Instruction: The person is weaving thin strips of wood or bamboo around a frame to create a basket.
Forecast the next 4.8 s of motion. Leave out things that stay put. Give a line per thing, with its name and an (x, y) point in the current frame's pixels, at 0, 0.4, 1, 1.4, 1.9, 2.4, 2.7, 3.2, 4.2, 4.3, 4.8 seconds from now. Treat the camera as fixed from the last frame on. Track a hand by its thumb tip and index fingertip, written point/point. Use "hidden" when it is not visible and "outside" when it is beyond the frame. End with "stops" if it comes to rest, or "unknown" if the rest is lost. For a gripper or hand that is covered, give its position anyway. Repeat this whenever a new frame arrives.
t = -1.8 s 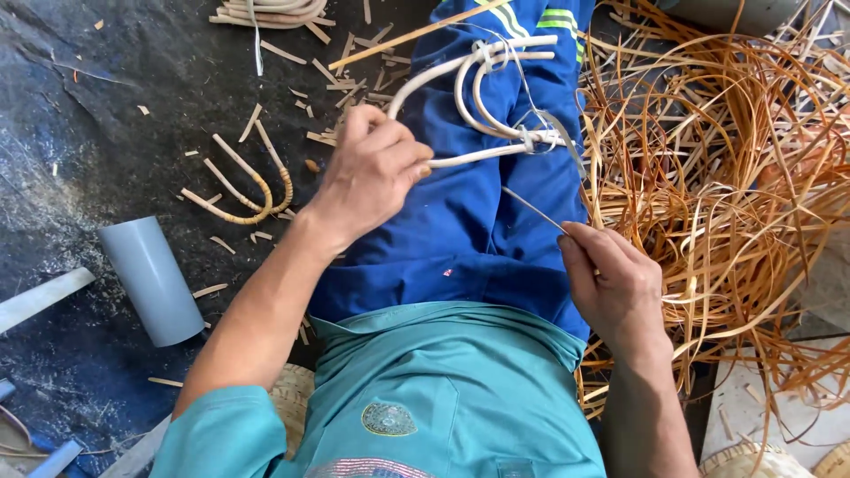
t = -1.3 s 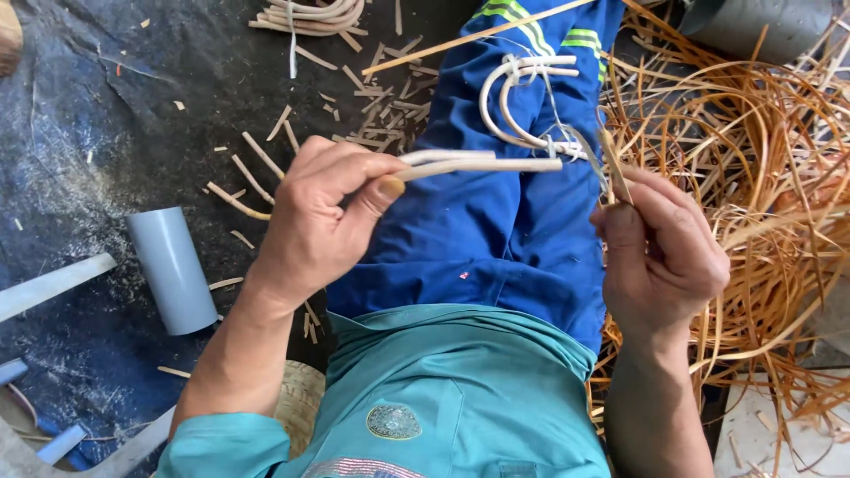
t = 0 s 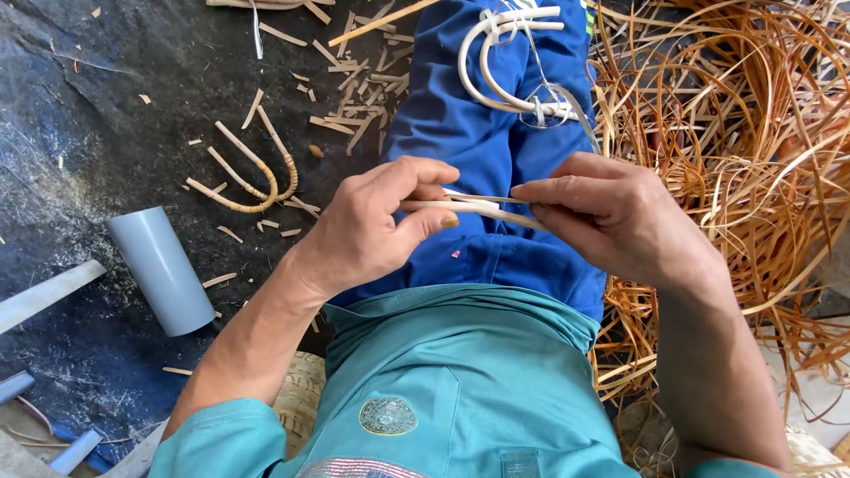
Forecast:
U-shaped pale rattan rod: (445, 206) (443, 201) (446, 201) (442, 178) (439, 163) (433, 158) (435, 161) (459, 200) (420, 156) (416, 152) (427, 172)
long thin binding strip: (494, 199) (482, 198) (475, 198) (526, 176) (602, 231) (463, 255) (489, 290) (624, 148) (477, 88) (481, 88) (429, 209)
left hand: (452, 217)/(446, 173) (451, 215)/(445, 190) (450, 211)/(443, 193) (433, 200)/(417, 186) (425, 178)/(412, 170) (424, 163)/(413, 159) (430, 166)/(420, 160) (452, 206)/(445, 198) (410, 162)/(416, 164) (408, 159)/(413, 162) (419, 178)/(420, 175)
right hand: (540, 216)/(522, 195) (528, 215)/(505, 194) (515, 212)/(492, 191) (565, 196)/(551, 177) (478, 178)/(479, 160) (452, 228)/(442, 213) (458, 227)/(448, 188) (445, 169)/(458, 176) (554, 189)/(549, 185) (443, 197)/(440, 151) (437, 235)/(444, 228)

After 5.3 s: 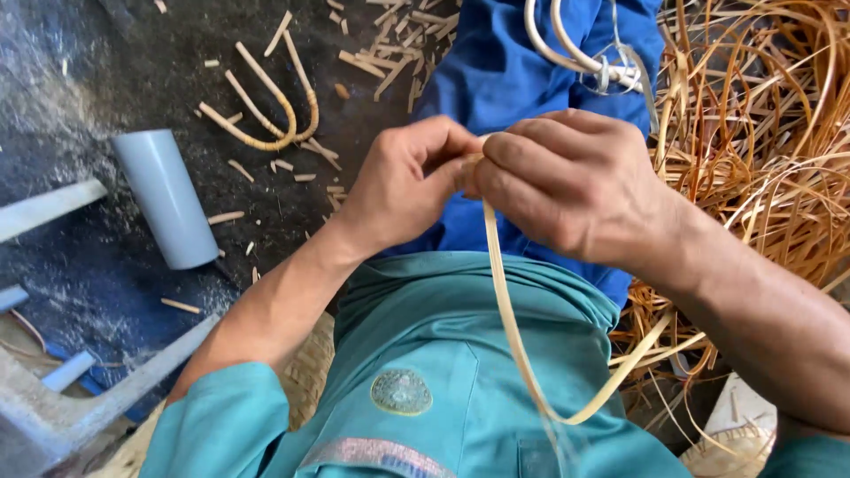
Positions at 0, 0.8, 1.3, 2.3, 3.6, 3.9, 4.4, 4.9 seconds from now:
U-shaped pale rattan rod: (474, 155) (489, 192) (480, 178) (483, 166) (489, 156) (491, 138) (488, 144) (500, 185)
long thin binding strip: (511, 325) (594, 83) (546, 71) (497, 325) (574, 37) (570, 41) (484, 280) (572, 129)
left hand: (484, 161)/(486, 159) (483, 201)/(465, 190) (471, 180)/(471, 163) (471, 162)/(479, 160) (480, 160)/(482, 155) (476, 143)/(484, 146) (476, 151)/(485, 148) (492, 194)/(492, 182)
right hand: (490, 187)/(492, 172) (471, 158)/(492, 174) (590, 120)/(595, 120) (481, 212)/(472, 196) (686, 121)/(683, 109) (496, 189)/(491, 164) (493, 212)/(474, 186) (495, 146)/(504, 150)

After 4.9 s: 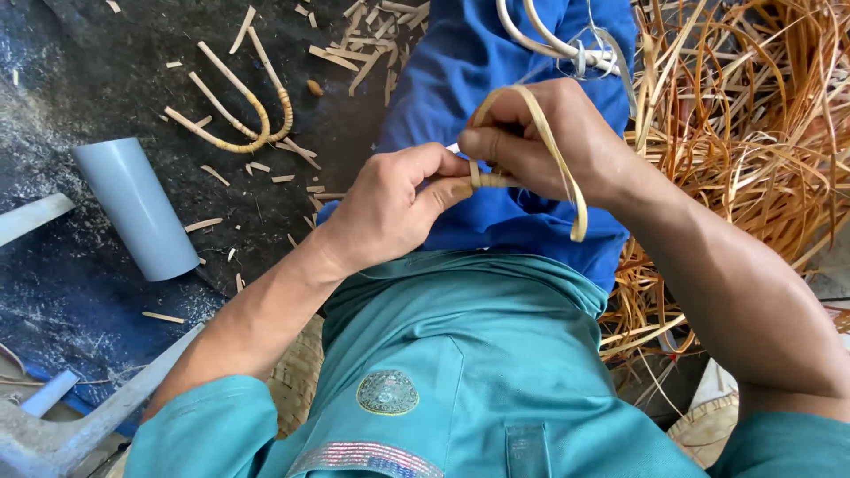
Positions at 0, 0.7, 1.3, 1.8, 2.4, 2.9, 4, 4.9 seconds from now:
U-shaped pale rattan rod: (475, 179) (468, 166) (487, 185) (466, 157) (473, 146) (472, 193) (455, 148) (349, 108)
long thin binding strip: (542, 119) (494, 314) (557, 116) (520, 118) (559, 96) (500, 180) (583, 138) (569, 123)
left hand: (467, 189)/(468, 177) (460, 175)/(464, 167) (474, 198)/(473, 189) (452, 158)/(457, 147) (461, 156)/(465, 160) (468, 199)/(466, 188) (442, 159)/(450, 156) (320, 130)/(328, 119)
right hand: (467, 141)/(476, 144) (463, 206)/(462, 195) (475, 136)/(488, 156) (542, 144)/(541, 168) (489, 204)/(467, 176) (488, 159)/(482, 152) (666, 165)/(663, 161) outside

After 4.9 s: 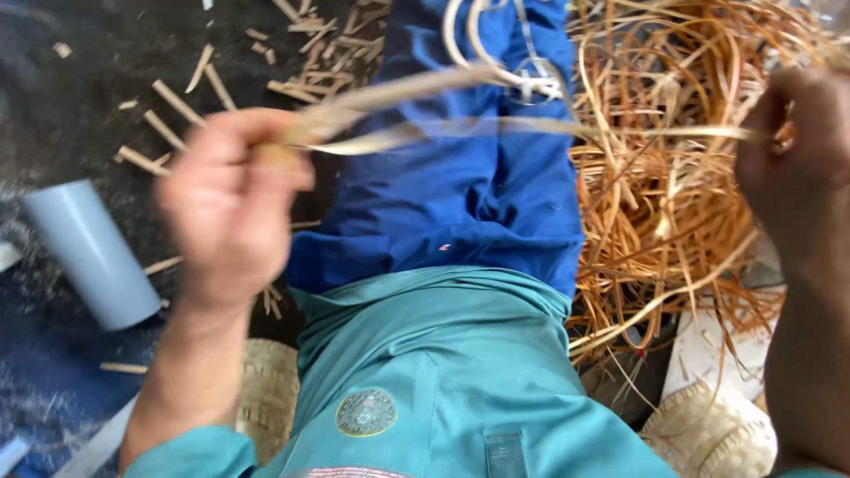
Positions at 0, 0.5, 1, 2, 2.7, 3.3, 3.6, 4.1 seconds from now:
U-shaped pale rattan rod: (312, 122) (313, 105) (314, 91) (396, 127) (406, 144) (386, 123) (382, 116) (373, 133)
long thin binding strip: (531, 126) (451, 117) (373, 108) (466, 240) (438, 127) (320, 105) (317, 98) (468, 26)
small tied bundle of U-shaped rods: (491, 46) (491, 46) (491, 46) (491, 46) (491, 46) (491, 46) (491, 46) (558, 40)

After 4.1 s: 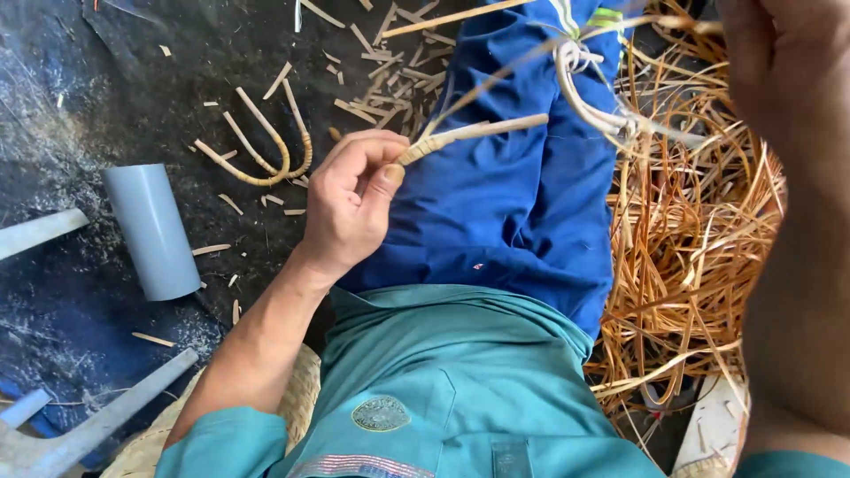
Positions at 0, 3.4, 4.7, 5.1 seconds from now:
U-shaped pale rattan rod: (414, 151) (322, 164) (465, 152) (466, 174)
long thin binding strip: (511, 66) (497, 178) (609, 211) (593, 80)
small tied bundle of U-shaped rods: (591, 86) (366, 40) stops
left hand: (399, 164)/(402, 154) (299, 192)/(309, 179) (451, 161)/(460, 150) (475, 201)/(481, 187)
right hand: (731, 28)/(718, 30) (449, 253)/(457, 213) (467, 209)/(459, 193) (476, 201)/(478, 184)

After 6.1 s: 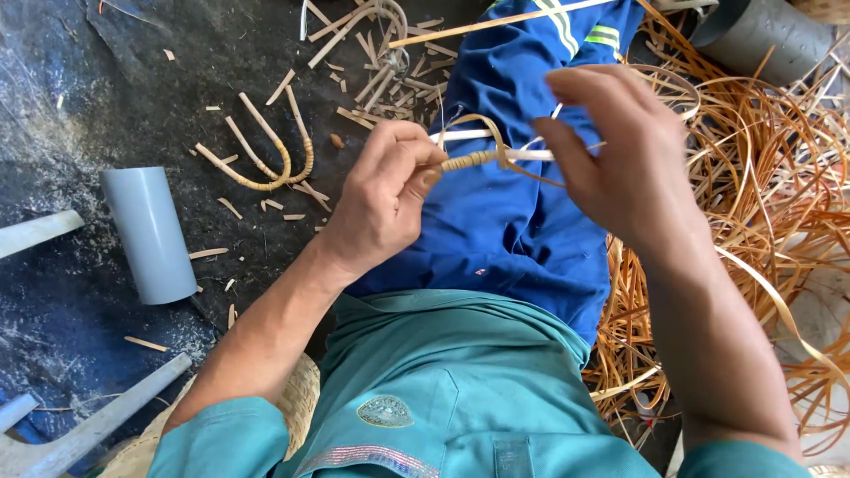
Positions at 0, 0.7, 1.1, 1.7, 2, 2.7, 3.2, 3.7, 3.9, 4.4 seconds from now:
U-shaped pale rattan rod: (454, 163) (435, 147) (434, 147) (467, 181) (473, 213) (493, 217) (478, 195) (469, 174) (486, 184) (481, 107)
long thin binding strip: (511, 162) (565, 183) (539, 88) (597, 168) (575, 188) (581, 202) (566, 180) (546, 157) (552, 158) (539, 192)
left hand: (437, 174)/(442, 159) (419, 156)/(420, 149) (417, 161)/(421, 156) (456, 199)/(459, 190) (463, 229)/(466, 205) (445, 253)/(441, 240) (450, 243)/(453, 216) (452, 220)/(441, 214) (458, 227)/(452, 217) (420, 130)/(434, 126)
right hand: (527, 147)/(541, 110) (644, 229)/(640, 189) (644, 80)/outside (476, 209)/(468, 195) (483, 245)/(476, 225) (449, 283)/(455, 263) (481, 253)/(471, 237) (478, 247)/(465, 235) (487, 251)/(471, 240) (474, 234)/(467, 232)

